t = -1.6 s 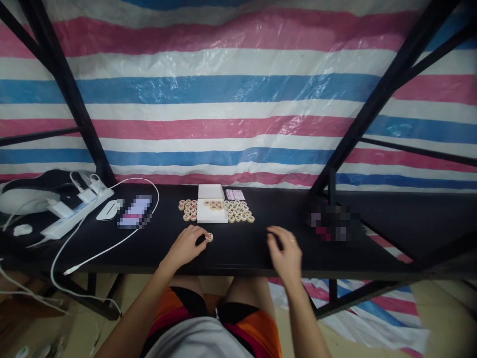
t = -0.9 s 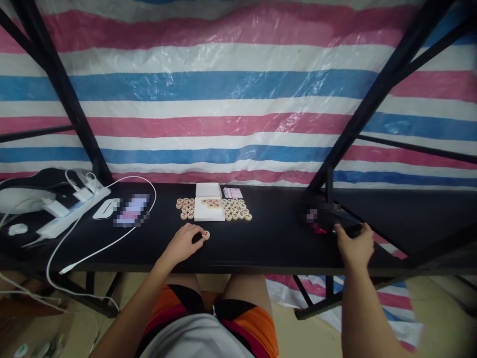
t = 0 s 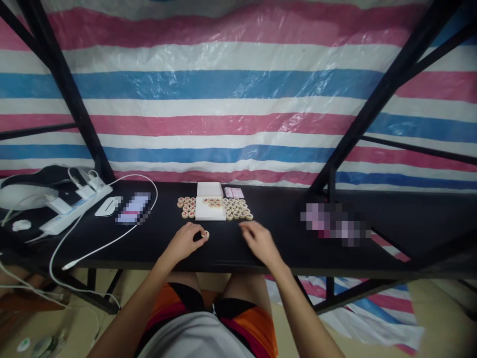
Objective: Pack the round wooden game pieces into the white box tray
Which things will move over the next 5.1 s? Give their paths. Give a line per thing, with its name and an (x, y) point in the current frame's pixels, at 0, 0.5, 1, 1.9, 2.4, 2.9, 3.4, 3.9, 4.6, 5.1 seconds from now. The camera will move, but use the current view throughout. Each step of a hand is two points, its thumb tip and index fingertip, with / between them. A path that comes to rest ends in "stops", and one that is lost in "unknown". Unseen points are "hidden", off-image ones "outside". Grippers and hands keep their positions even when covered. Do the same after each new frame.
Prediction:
round wooden piece with red marking: (206, 235) (206, 233) (204, 234) (176, 209) stops
round wooden piece with red marking: hidden hidden hidden hidden (209, 203) (208, 203) (212, 227) (210, 230) (208, 235) (192, 232)
left hand: (206, 237)/(205, 237) (204, 236)/(209, 233) (202, 237)/(203, 237) (174, 215)/(176, 207) (185, 221)/(190, 220) (198, 233)/(202, 233) (200, 233)/(204, 232) (206, 237)/(210, 231) (205, 238)/(210, 234) (190, 233)/(192, 232)
right hand: (247, 229)/(242, 226) (211, 237)/(207, 233) (211, 236)/(210, 233) (216, 230)/(212, 229) (215, 216)/(211, 215) (210, 207)/(208, 205) (213, 227)/(210, 224) (216, 234)/(212, 231) (212, 239)/(210, 234) (216, 233)/(213, 230)

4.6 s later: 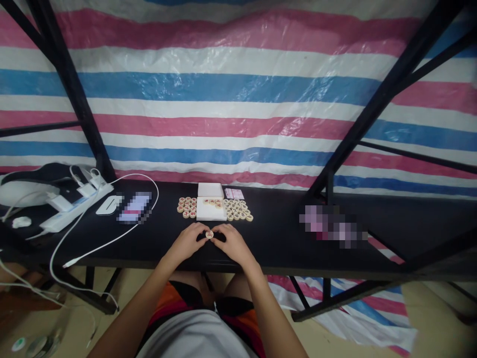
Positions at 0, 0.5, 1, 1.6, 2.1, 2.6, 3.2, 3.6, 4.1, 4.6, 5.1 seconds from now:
round wooden piece with red marking: (209, 235) (194, 231) (179, 214) stops
round wooden piece with red marking: (218, 205) (218, 205) (218, 205) (216, 204) (219, 215) (210, 231) (171, 205) (175, 201) stops
round wooden piece with red marking: (206, 201) (206, 201) (206, 201) (206, 201) (206, 201) (206, 201) (206, 201) (206, 201) (207, 200) (206, 200) (169, 204)
left hand: (207, 237)/(211, 234) (192, 233)/(193, 232) (177, 219)/(179, 215) (210, 236)/(214, 234) (205, 233)/(208, 230) (208, 234)/(208, 232) (169, 207)/(172, 206) (173, 202)/(176, 197) (206, 199)/(207, 197) (204, 198)/(204, 197) (172, 206)/(172, 206)
right hand: (213, 238)/(211, 233) (217, 233)/(214, 230) (224, 211)/(220, 209) (217, 206)/(219, 206) (216, 217)/(213, 216) (222, 231)/(215, 225) (223, 227)/(218, 225) (223, 228)/(218, 226) (223, 228)/(217, 225) stops

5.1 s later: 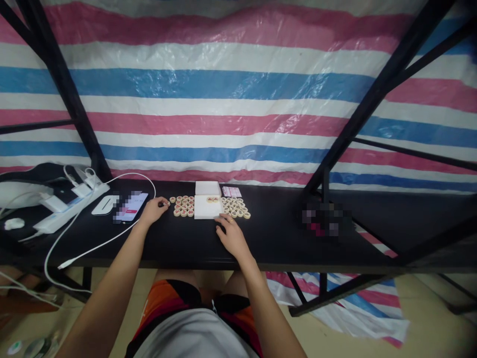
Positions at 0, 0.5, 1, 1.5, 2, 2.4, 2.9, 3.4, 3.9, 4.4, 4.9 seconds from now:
round wooden piece with red marking: (210, 199) (210, 199) (210, 199) (210, 199) (204, 198) (168, 207) stops
round wooden piece with red marking: (215, 199) (215, 199) (215, 199) (215, 199) (215, 199) (215, 199) (215, 199) (215, 199) (214, 200) (214, 227) (213, 228)
left hand: (169, 205)/(169, 205) (169, 202)/(172, 198) (171, 199)/(173, 199) (208, 202)/(210, 200) (206, 198)/(207, 198) (171, 209)/(171, 209) (171, 210)/(173, 207) (190, 218)/(196, 215) (200, 227)/(208, 223) (204, 231)/(209, 230) (207, 235)/(213, 230)
right hand: (219, 227)/(214, 221) (219, 227)/(214, 221) (219, 227)/(214, 222) (219, 226)/(214, 221) (219, 227)/(214, 222) (219, 227)/(214, 221) (219, 227)/(214, 221) (217, 209)/(213, 205) (215, 206)/(213, 205) (216, 230)/(212, 223) (216, 232)/(212, 225)

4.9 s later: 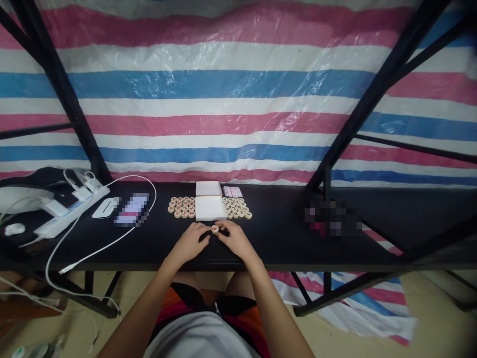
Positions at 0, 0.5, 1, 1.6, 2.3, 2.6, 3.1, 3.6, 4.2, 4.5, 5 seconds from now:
round wooden piece with red marking: (215, 229) (212, 234) (165, 220) (170, 214) stops
round wooden piece with dark marking: (230, 216) (230, 216) (230, 216) (230, 216) (230, 216) (230, 216) (230, 217) (233, 222) (224, 210) (219, 201) (219, 199)
left hand: (209, 236)/(215, 230) (212, 237)/(214, 234) (166, 223)/(166, 224) (170, 217)/(170, 212) (196, 227)/(199, 223) (207, 236)/(211, 235) (206, 235)/(209, 234) (205, 234)/(208, 233) (206, 231)/(210, 220) stops
right hand: (217, 233)/(214, 225) (220, 234)/(213, 228) (222, 230)/(215, 226) (223, 228)/(217, 225) (230, 222)/(224, 220) (239, 224)/(234, 220) (234, 228)/(228, 219) (233, 227)/(230, 222) (224, 214)/(222, 213) (218, 203)/(218, 203) (221, 199)/(220, 199)

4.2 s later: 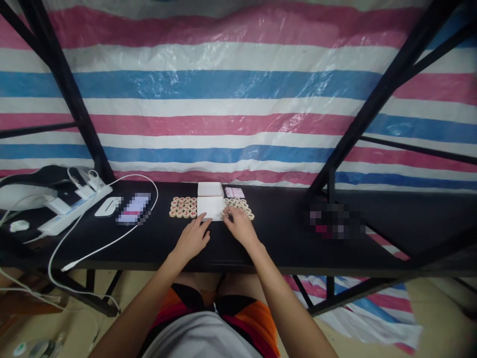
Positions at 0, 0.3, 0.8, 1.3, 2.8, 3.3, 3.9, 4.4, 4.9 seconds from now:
round wooden piece with dark marking: (226, 211) (220, 201) stops
round wooden piece with dark marking: hidden hidden hidden (236, 214) (222, 206) stops
round wooden piece with dark marking: hidden hidden hidden hidden hidden hidden (241, 214) (236, 214) (221, 213)
right hand: (226, 214)/(224, 214) (220, 204)/(219, 204) (223, 199)/(222, 199) (237, 220)/(232, 212) (220, 209)/(220, 209) (230, 207)/(228, 206) (240, 219)/(238, 215) (236, 217)/(234, 216) (220, 215)/(219, 218)

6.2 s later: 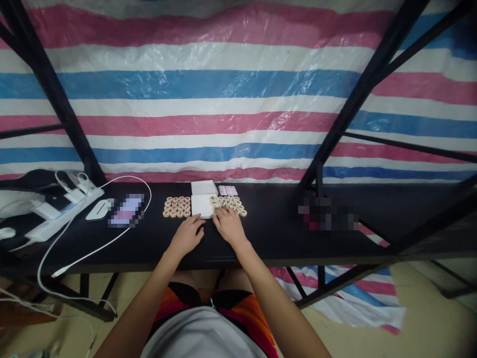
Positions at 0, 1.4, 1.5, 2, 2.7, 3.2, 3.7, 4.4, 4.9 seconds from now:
round wooden piece with dark marking: hidden (232, 210) (231, 210) (217, 210) (209, 203) (209, 203) (208, 204) (211, 204) (213, 203)
right hand: (214, 216)/(214, 212) (233, 217)/(231, 215) (232, 216)/(229, 214) (218, 214)/(215, 214) (216, 217)/(215, 214) (216, 219)/(214, 214) (206, 210)/(204, 209) (209, 207)/(212, 209) (216, 206)/(217, 204)

